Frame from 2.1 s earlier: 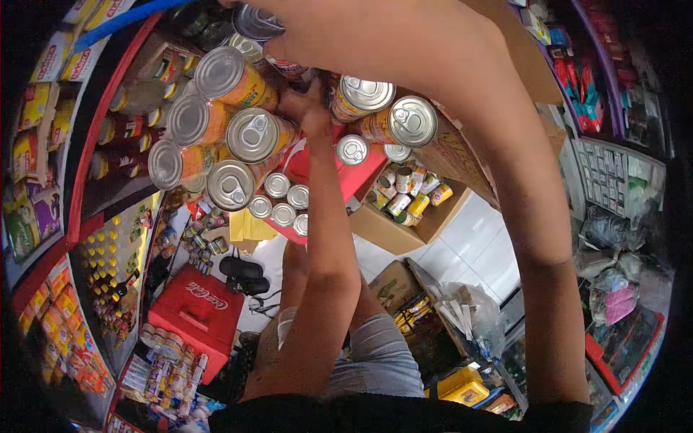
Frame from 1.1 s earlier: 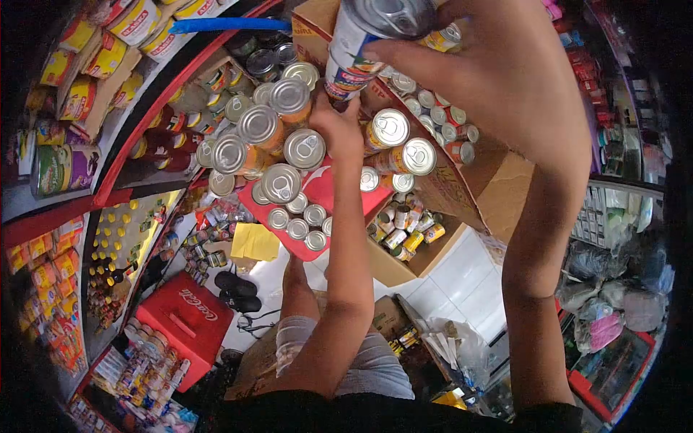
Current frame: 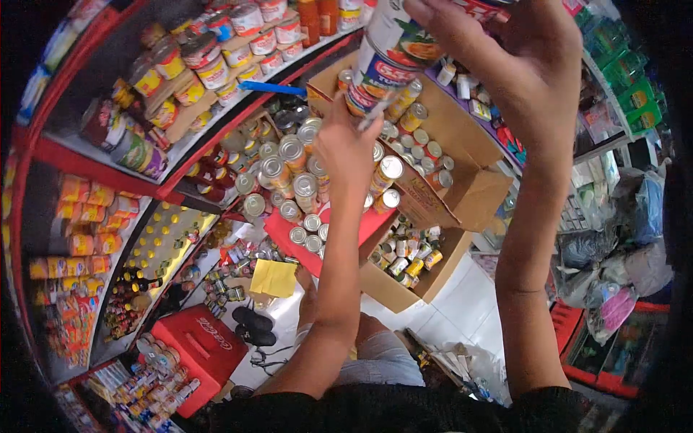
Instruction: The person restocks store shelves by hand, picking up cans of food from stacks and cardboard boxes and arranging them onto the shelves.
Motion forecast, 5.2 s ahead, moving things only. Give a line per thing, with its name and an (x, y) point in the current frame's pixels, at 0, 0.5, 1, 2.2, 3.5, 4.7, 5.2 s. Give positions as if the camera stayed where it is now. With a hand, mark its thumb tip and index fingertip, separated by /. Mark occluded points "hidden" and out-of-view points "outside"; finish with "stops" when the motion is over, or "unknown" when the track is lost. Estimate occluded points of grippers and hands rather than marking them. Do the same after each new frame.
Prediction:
555 tuna afritada can: (414, 24) (65, 249) hidden (108, 425) (105, 427) hidden hidden
555 tuna afritada can: (382, 70) (260, 254) (113, 388) (139, 424) (136, 428) outside outside
555 tuna afritada can: (364, 99) (250, 325) (153, 414) (169, 429) outside outside outside
555 tuna afritada can: hidden (287, 295) (185, 411) outside outside hidden outside
left hand: (378, 119)/(347, 97) (311, 295)/(258, 265) (198, 412)/(165, 402) (166, 432)/(161, 419) outside/(158, 432) outside outside

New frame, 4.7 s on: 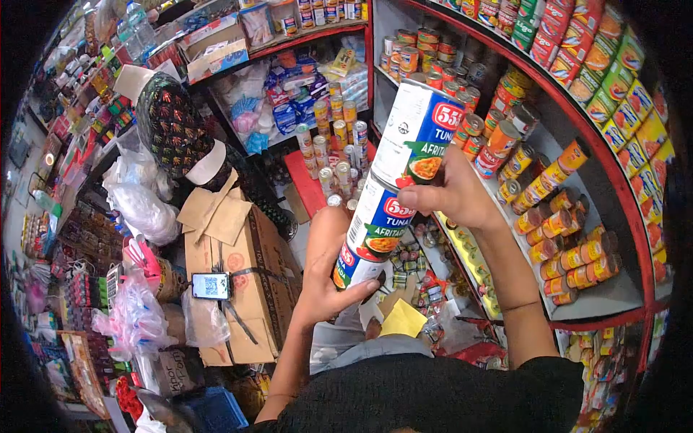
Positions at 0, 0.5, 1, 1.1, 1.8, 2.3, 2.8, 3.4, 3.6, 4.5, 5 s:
555 tuna afritada can: (419, 134) (381, 74) outside outside hidden hidden hidden hidden hidden hidden hidden
555 tuna afritada can: (381, 219) (347, 115) outside outside hidden hidden hidden hidden hidden hidden hidden
555 tuna afritada can: (356, 268) (325, 159) outside outside outside outside hidden hidden hidden hidden hidden
555 tuna afritada can: hidden (308, 180) outside outside hidden hidden hidden hidden hidden hidden hidden
left hand: (375, 284)/(350, 220) (333, 158)/(326, 138) outside outside unknown
right hand: (398, 197)/(385, 166) (359, 90)/(354, 91) outside outside unknown

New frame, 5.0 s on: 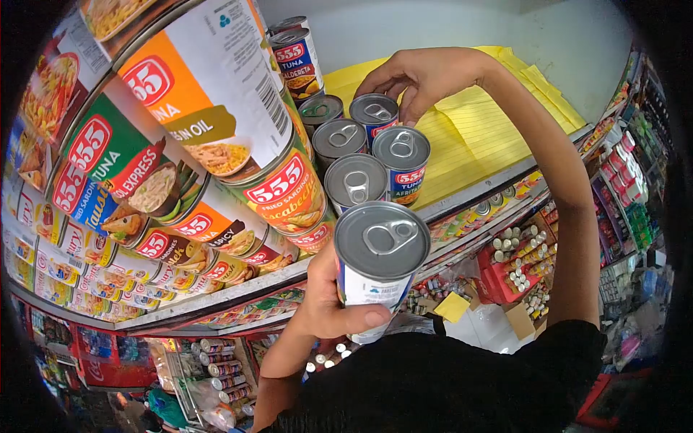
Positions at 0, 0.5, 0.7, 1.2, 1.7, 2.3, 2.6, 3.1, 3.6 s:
555 tuna afritada can: (379, 258) (393, 253) (401, 254) (421, 245) (450, 63) (355, 93) (350, 106) stops
555 tuna afritada can: (370, 330) (377, 330) (380, 331) (395, 329) (400, 327) (393, 319) (399, 314) (421, 318) (416, 45)
left hand: (384, 316)/(375, 231) (397, 308)/(391, 230) (405, 306)/(404, 223) (419, 275)/(432, 226) (417, 271)/(463, 221) (403, 255)/(450, 240) (391, 228)/(442, 208) (356, 203)/(423, 154) (391, 194)/(464, 197)
right hand: (409, 129)/(365, 104) (410, 132)/(372, 106) (408, 139)/(373, 116) (475, 260)/(415, 180) (459, 3)/outside (344, 95)/(346, 80) (370, 83)/(363, 44) (448, 329)/(403, 270) (432, 8)/outside

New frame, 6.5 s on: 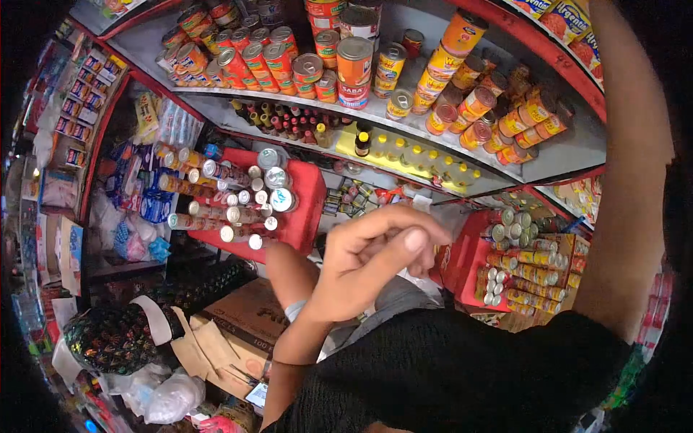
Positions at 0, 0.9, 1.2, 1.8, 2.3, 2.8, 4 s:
left hand: (418, 236)/(441, 235) (278, 146)/(298, 152) (257, 111)/(275, 118) (216, 157)/(232, 159) (189, 240)/(216, 233) (256, 336)/(272, 322) (290, 361)/(293, 347)

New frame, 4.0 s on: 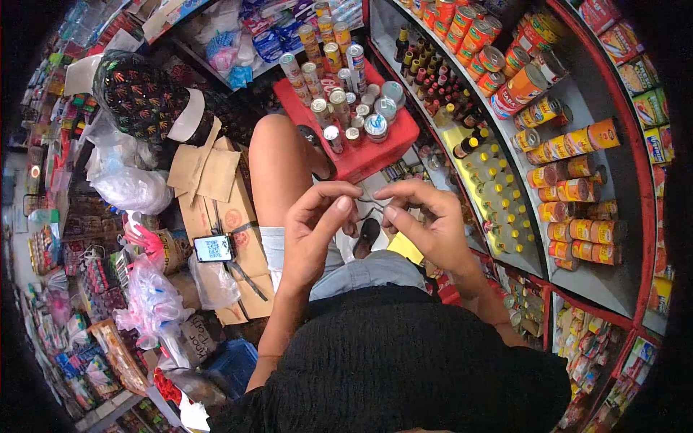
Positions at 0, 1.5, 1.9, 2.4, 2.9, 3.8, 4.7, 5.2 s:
left hand: (343, 199)/(357, 192) (320, 159)/(348, 174) (310, 129)/(332, 125) (283, 15)/(285, 3) unknown
right hand: (389, 212)/(380, 197) (364, 165)/(357, 160) (346, 130)/(340, 126) outside unknown

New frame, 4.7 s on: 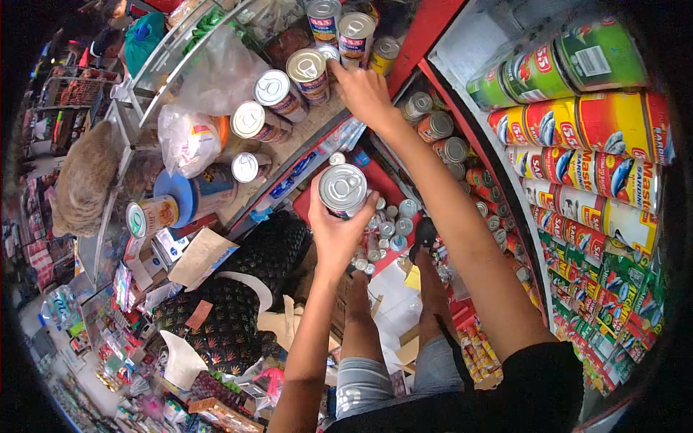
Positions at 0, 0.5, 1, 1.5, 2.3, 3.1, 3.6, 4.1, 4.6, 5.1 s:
555 tuna afritada can: (342, 192) (343, 180) (327, 195) (244, 285) (254, 364) outside hidden hidden hidden hidden
555 tuna afritada can: (323, 18) (323, 18) (298, 28) (344, 188) (322, 331) (329, 426) outside outside outside outside
555 tuna afritada can: hidden hidden hidden (297, 57) (319, 29) (456, 412) hidden hidden hidden hidden
left hand: (376, 195)/(344, 172) (371, 187)/(340, 166) (361, 198)/(327, 176) (255, 303)/(307, 243) (263, 348)/(306, 318) outside/(286, 424) unknown
right hand: (339, 84)/(331, 60) (332, 63)/(319, 52) (311, 27)/(305, 16) (383, 206)/(379, 186) (314, 19)/outside (480, 395)/(491, 344) unknown

